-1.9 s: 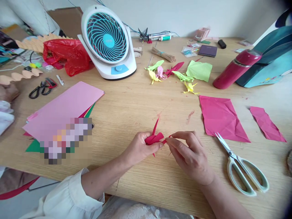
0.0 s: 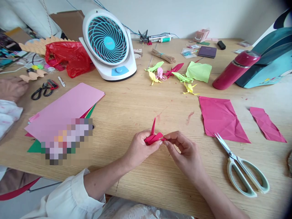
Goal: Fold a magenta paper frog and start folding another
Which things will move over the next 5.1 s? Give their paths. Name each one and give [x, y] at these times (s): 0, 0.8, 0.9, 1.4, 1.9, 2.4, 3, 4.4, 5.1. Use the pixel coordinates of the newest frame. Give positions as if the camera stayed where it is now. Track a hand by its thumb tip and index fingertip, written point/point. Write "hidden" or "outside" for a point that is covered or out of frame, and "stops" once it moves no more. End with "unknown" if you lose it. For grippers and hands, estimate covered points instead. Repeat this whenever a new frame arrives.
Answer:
magenta paper frog: [154, 138] [155, 139] [156, 139] [154, 136] [156, 139] [157, 137] [155, 138] [161, 135] [164, 137]
left hand: [161, 141]/[157, 145] [161, 140]/[158, 145] [162, 141]/[158, 146] [163, 138]/[155, 143] [163, 141]/[158, 145] [163, 141]/[163, 142] [161, 142]/[158, 147] [164, 140]/[164, 138] [162, 136]/[160, 139]
right hand: [165, 143]/[163, 141] [165, 141]/[163, 142] [166, 141]/[164, 143] [171, 136]/[167, 136] [166, 140]/[166, 145] [167, 136]/[170, 143] [162, 140]/[167, 146] [164, 139]/[167, 140] [165, 139]/[169, 139]

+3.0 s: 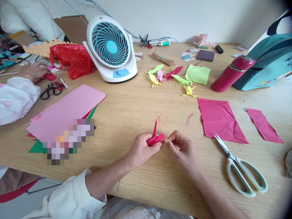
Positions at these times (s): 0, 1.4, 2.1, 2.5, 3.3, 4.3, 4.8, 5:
magenta paper frog: [156, 139] [162, 135] [164, 137] [166, 139] [168, 141] stops
left hand: [162, 143]/[158, 147] [165, 140]/[164, 139] [162, 136]/[161, 139] [165, 140]/[163, 142] [162, 140]/[165, 139] [160, 146]/[161, 148] [162, 142]/[159, 142] [162, 141]/[158, 141]
right hand: [163, 140]/[168, 146] [165, 139]/[168, 140] [166, 139]/[169, 140] [165, 139]/[168, 143] [165, 141]/[167, 143] [164, 147]/[163, 147] [164, 145]/[166, 148] [164, 144]/[166, 146]

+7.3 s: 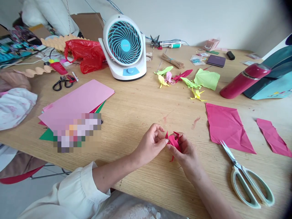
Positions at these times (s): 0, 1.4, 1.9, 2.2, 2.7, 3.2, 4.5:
left hand: [169, 140]/[165, 134] [167, 139]/[168, 139] [167, 138]/[171, 140] [167, 138]/[170, 139] [167, 138]/[170, 140] [168, 140]/[170, 141] [165, 139]/[168, 142]
right hand: [165, 146]/[171, 140] [171, 144]/[174, 138] [170, 144]/[173, 137] [173, 142]/[173, 137] [171, 142]/[174, 140] stops

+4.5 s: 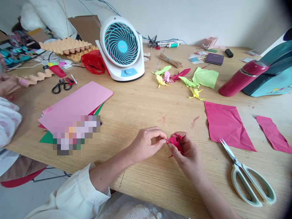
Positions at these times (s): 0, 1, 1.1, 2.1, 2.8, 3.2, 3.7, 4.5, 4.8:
magenta paper frog: [175, 143] [173, 144] [174, 144] [177, 147] [177, 147] [175, 146] [174, 147] [172, 148] [172, 144]
left hand: [164, 139]/[167, 142] [164, 141]/[165, 146] [167, 142]/[163, 145] [166, 139]/[171, 140] [167, 143]/[167, 146] [164, 142]/[163, 143] [167, 142]/[172, 133] [165, 140]/[173, 138] [165, 132]/[170, 129]
right hand: [169, 143]/[171, 139] [167, 145]/[169, 140] [168, 144]/[169, 139] [173, 140]/[172, 146] [170, 144]/[170, 148] [170, 145]/[171, 149] [167, 145]/[170, 151] [166, 146]/[168, 150] [167, 143]/[169, 138]

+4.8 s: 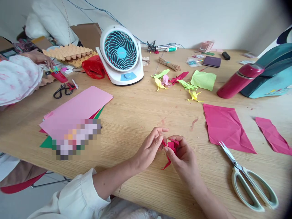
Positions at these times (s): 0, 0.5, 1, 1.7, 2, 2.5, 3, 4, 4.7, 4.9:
magenta paper frog: [171, 148] [172, 145] [163, 140] [161, 145] [161, 145] [161, 144] [159, 145] [158, 143] [156, 140] [156, 141]
left hand: [163, 136]/[168, 133] [175, 146]/[169, 144] [168, 141]/[162, 141] [170, 150]/[164, 151] [171, 149]/[163, 151] [170, 149]/[165, 149] [170, 150]/[162, 151] [166, 146]/[161, 149] [167, 141]/[163, 146] [167, 143]/[162, 148]
right hand: [166, 147]/[168, 141] [167, 146]/[171, 136] [165, 146]/[168, 139] [173, 147]/[166, 142] [172, 148]/[169, 148] [173, 147]/[170, 146] [173, 149]/[167, 148] [171, 150]/[168, 153] [173, 147]/[168, 146] [171, 152]/[165, 150]

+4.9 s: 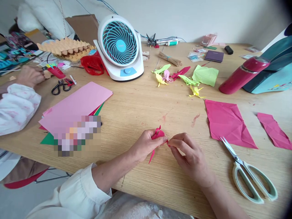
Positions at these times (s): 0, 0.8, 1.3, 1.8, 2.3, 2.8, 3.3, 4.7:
magenta paper frog: [158, 136] [159, 138] [161, 138] [160, 139] [161, 140] [163, 137] [168, 135] [173, 131]
left hand: [169, 139]/[164, 143] [170, 139]/[164, 143] [171, 140]/[166, 145] [172, 141]/[167, 145] [173, 142]/[166, 145] [166, 132]/[169, 131] [172, 137]/[169, 133] unknown
right hand: [173, 148]/[167, 146] [170, 143]/[173, 141] [174, 140]/[176, 132] [171, 141]/[175, 133] [173, 142]/[176, 136] [178, 135]/[176, 132] [168, 141]/[170, 145] [174, 135]/[175, 140]

